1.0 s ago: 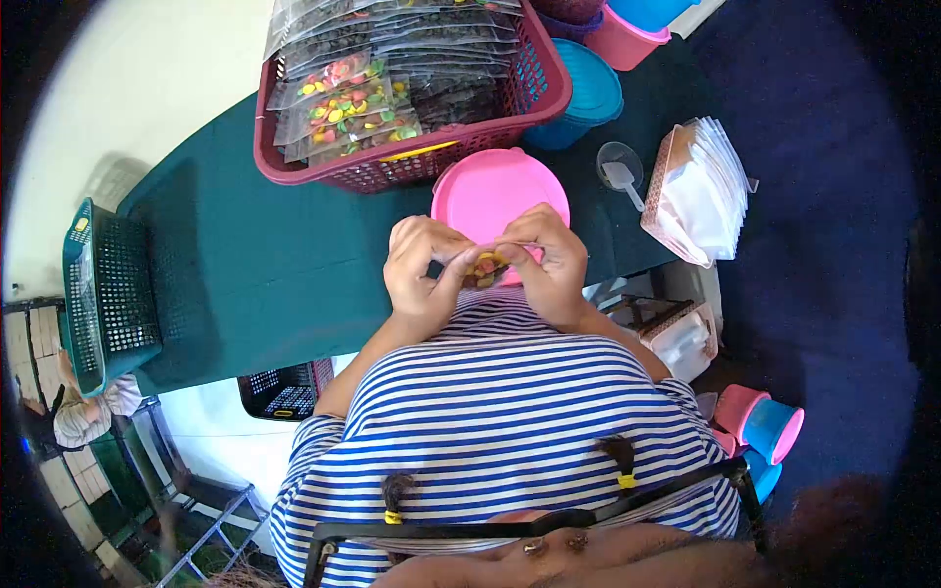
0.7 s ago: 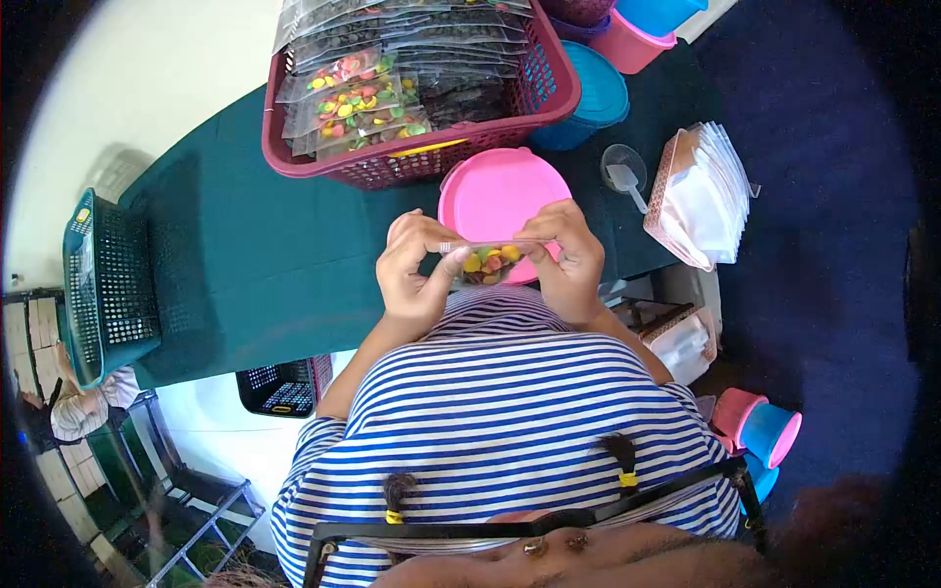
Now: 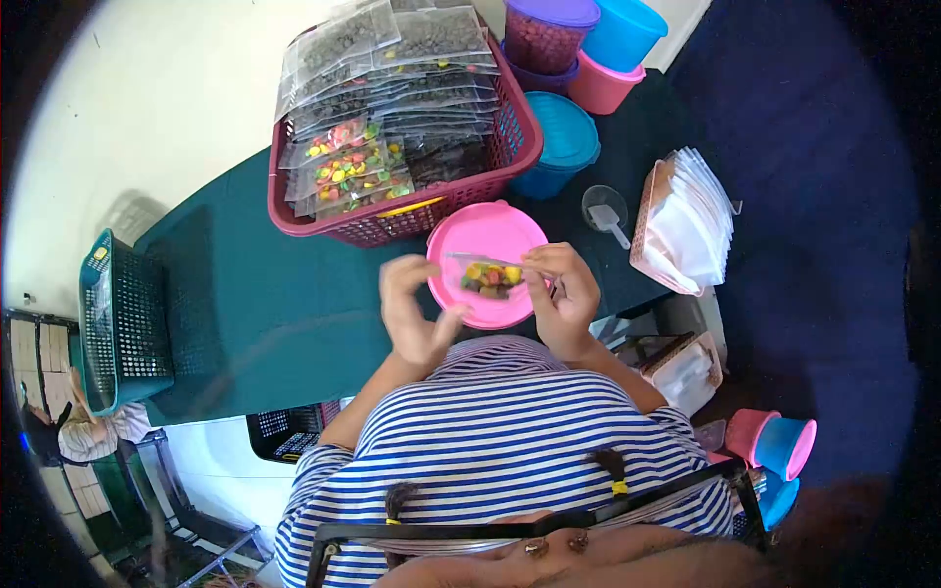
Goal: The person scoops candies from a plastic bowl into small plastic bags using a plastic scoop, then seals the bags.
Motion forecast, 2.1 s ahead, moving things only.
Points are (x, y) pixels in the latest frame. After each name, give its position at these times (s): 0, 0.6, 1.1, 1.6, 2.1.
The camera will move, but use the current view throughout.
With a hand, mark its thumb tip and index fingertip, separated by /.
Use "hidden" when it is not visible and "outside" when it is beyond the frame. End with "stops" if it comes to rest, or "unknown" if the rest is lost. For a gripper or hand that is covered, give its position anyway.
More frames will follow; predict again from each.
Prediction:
small clear bag of colorful candies: (491, 276) (527, 306) (569, 295) (633, 288) (630, 285)
left hand: (471, 300)/(436, 264) (536, 318)/(520, 304) (570, 296)/(562, 287) (633, 288)/(616, 300) (604, 272)/(605, 274)
right hand: (521, 273)/(527, 263) (538, 310)/(540, 295) (575, 298)/(579, 284) (648, 284)/(658, 274) (663, 269)/(630, 282)

